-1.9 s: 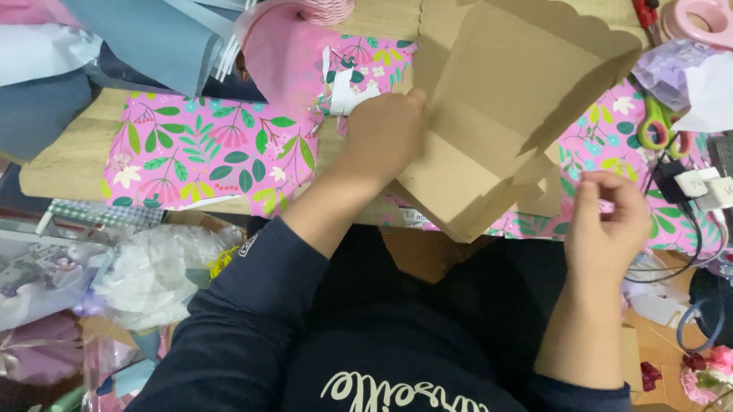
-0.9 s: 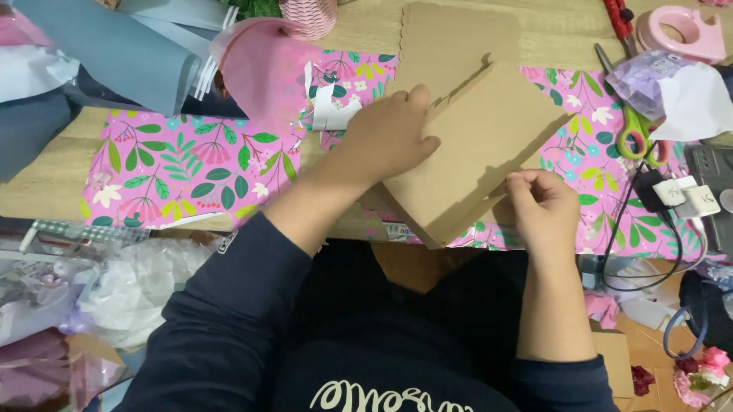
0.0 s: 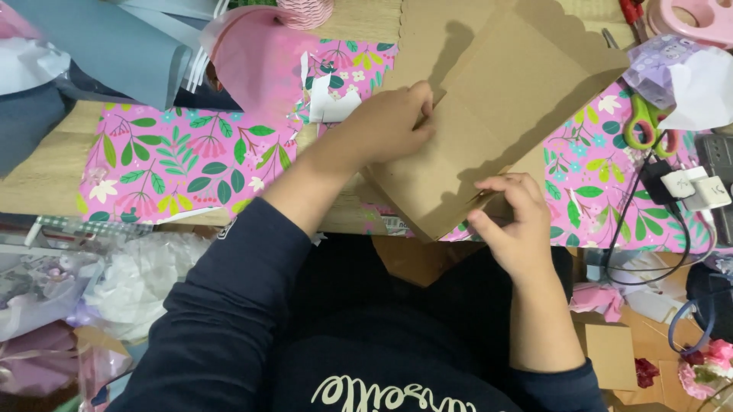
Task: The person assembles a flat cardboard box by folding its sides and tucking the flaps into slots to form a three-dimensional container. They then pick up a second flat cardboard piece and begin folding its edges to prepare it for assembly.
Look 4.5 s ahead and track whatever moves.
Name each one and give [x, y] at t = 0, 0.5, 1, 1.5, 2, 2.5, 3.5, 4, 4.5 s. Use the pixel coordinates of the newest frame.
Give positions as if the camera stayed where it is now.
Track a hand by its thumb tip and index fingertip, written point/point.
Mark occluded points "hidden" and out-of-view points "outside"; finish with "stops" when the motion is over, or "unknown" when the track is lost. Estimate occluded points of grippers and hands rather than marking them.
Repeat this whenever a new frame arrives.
brown cardboard box with scalloped lid: [481, 126] [481, 129] [452, 149] [434, 166] [427, 165] [423, 160] [430, 153] stops
left hand: [427, 127]/[425, 119] [406, 126]/[412, 117] [447, 105]/[417, 124] [416, 155]/[398, 151] [502, 211]/[489, 208] [503, 201]/[464, 217] [488, 200]/[471, 206] [491, 200]/[477, 199] [497, 203]/[486, 192]
right hand: [466, 210]/[478, 184] [510, 206]/[487, 199] [498, 204]/[521, 176] [491, 201]/[496, 181] [479, 199]/[481, 176] [476, 212]/[474, 221] [487, 224]/[484, 227] [490, 225]/[488, 231] [493, 228]/[493, 240]

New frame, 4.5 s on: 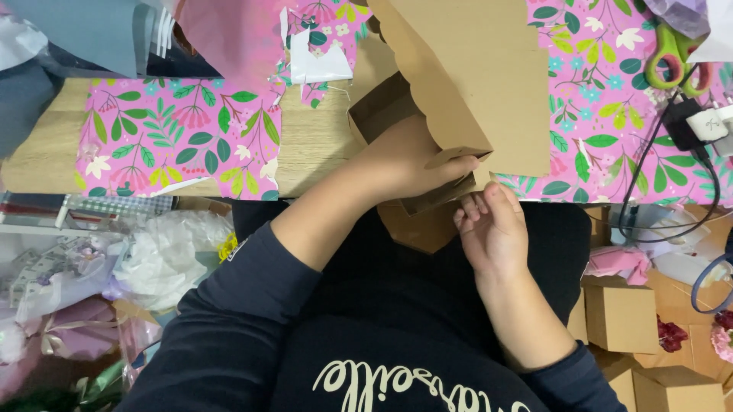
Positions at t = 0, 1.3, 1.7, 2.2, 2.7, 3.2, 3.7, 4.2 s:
brown cardboard box with scalloped lid: [421, 109] [427, 105] [428, 103] [426, 105] [426, 104] [417, 92] [414, 95] [404, 104]
left hand: [482, 153]/[475, 144] [480, 161]/[467, 167] [484, 162]/[472, 172] [479, 150]/[461, 163] [472, 143]/[454, 169] [468, 129]/[444, 162] [468, 132]/[457, 150] [463, 135]/[444, 160]
right hand: [490, 185]/[490, 199] [489, 179]/[488, 192] [486, 175]/[487, 189] [483, 175]/[479, 179] [484, 174]/[482, 176] [470, 164]/[464, 165] [471, 165]/[467, 167] [467, 166]/[461, 169]

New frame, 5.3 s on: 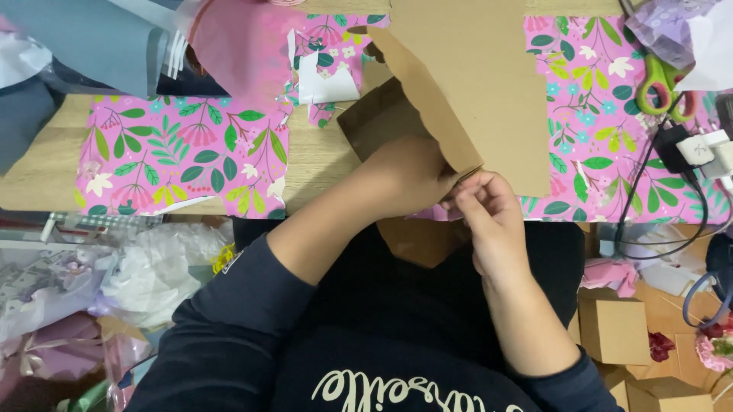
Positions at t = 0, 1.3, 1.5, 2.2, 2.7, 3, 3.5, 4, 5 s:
brown cardboard box with scalloped lid: [410, 120] [446, 118] [442, 118] [467, 120] [462, 122] [471, 126] [446, 129] [450, 134] [439, 130]
left hand: [463, 166]/[449, 194] [459, 185]/[460, 155] [458, 190]/[456, 187] [470, 184]/[462, 181] [464, 222]/[462, 197] [442, 228]/[473, 200] [435, 214]/[450, 186] [402, 183]/[411, 200] [388, 190]/[404, 195]
right hand: [459, 193]/[461, 186] [476, 177]/[484, 144] [485, 177]/[490, 152] [470, 195]/[500, 154] [507, 158]/[578, 128] [502, 167]/[522, 126] [519, 170]/[517, 130] [497, 193]/[511, 188] [489, 188]/[498, 194]

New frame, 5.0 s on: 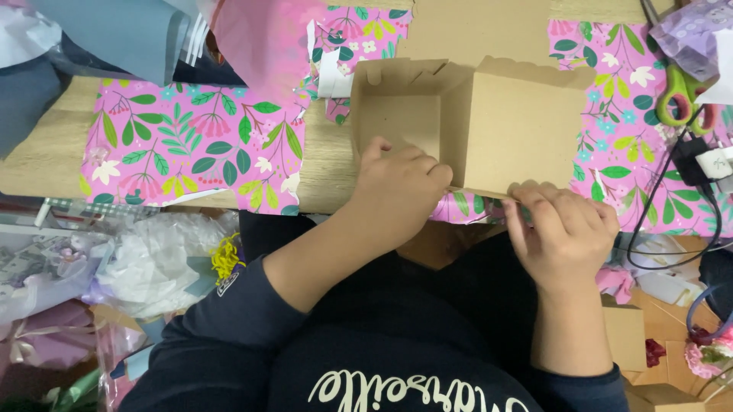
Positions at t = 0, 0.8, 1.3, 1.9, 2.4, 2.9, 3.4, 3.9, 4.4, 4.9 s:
brown cardboard box with scalloped lid: [464, 128] [485, 119] [549, 118] [547, 121] [553, 132] [562, 178] [565, 187] [560, 198] [554, 202] [547, 206]
left hand: [407, 187]/[424, 193] [475, 203]/[459, 193] [435, 108]/[429, 99] [458, 130]/[453, 138] [457, 140]/[454, 150] [466, 160]/[468, 169] [465, 170]/[466, 174] [458, 175]/[462, 174] [460, 183]/[462, 182] [457, 181]/[458, 182]
right hand: [512, 190]/[521, 196] [581, 176]/[547, 177] [671, 99]/[658, 70] [478, 134]/[477, 111] [478, 146]/[473, 134] [485, 185]/[497, 164] [488, 183]/[497, 169] [478, 191]/[472, 185] [480, 183]/[476, 192] [476, 180]/[473, 190]

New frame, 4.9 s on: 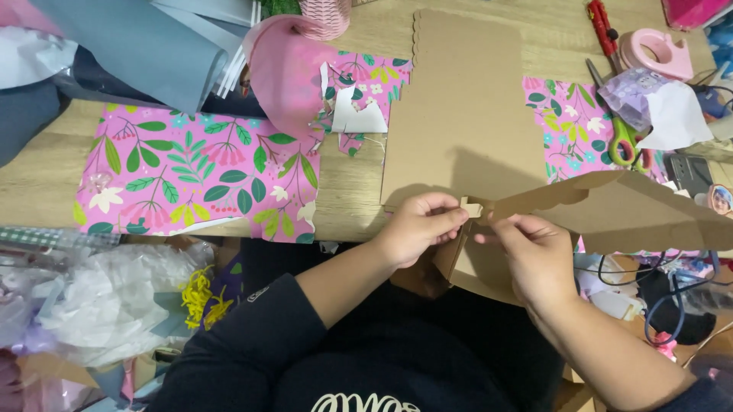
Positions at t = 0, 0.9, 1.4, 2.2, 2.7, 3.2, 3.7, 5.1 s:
brown cardboard box with scalloped lid: [550, 235] [551, 243] [552, 223] [551, 209] [531, 176] [498, 166] [500, 170] [524, 144]
left hand: [466, 213]/[465, 214] [466, 217]/[465, 218] [470, 222]/[468, 223] [472, 220]/[465, 207] [465, 202]/[459, 194] [441, 184]/[434, 181] [446, 190]/[434, 158] [560, 192]/[548, 159]
right hand: [488, 212]/[486, 221] [494, 224]/[479, 241] [493, 225]/[487, 232] [472, 222]/[471, 225] [475, 223]/[467, 213] [550, 193]/[551, 191] [527, 185]/[539, 187] [588, 134]/[591, 107]

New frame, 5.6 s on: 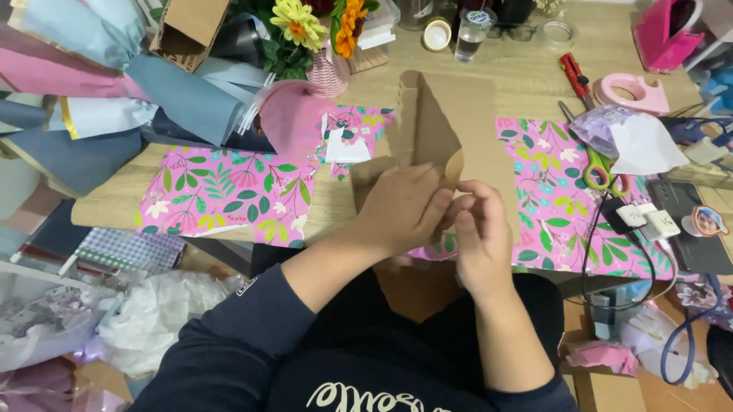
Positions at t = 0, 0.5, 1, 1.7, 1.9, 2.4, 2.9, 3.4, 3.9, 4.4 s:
brown cardboard box with scalloped lid: [429, 160] [446, 178] [439, 179] [429, 172] [424, 175] [437, 177] [433, 176] [428, 179] [435, 177] [442, 178]
left hand: [452, 194]/[435, 197] [462, 226]/[461, 223] [455, 228]/[446, 214] [445, 228]/[447, 219] [440, 215]/[442, 227] [458, 207]/[458, 215] [454, 212]/[457, 214] [459, 220]/[468, 221] [444, 211]/[456, 214] [457, 215]/[467, 209]
right hand: [463, 210]/[457, 181] [494, 214]/[489, 205] [479, 217]/[464, 208] [466, 218]/[464, 220] [451, 219]/[464, 223] [479, 229]/[481, 231] [467, 224]/[471, 224] [473, 229]/[481, 231] [464, 231]/[471, 225] [477, 226]/[482, 222]

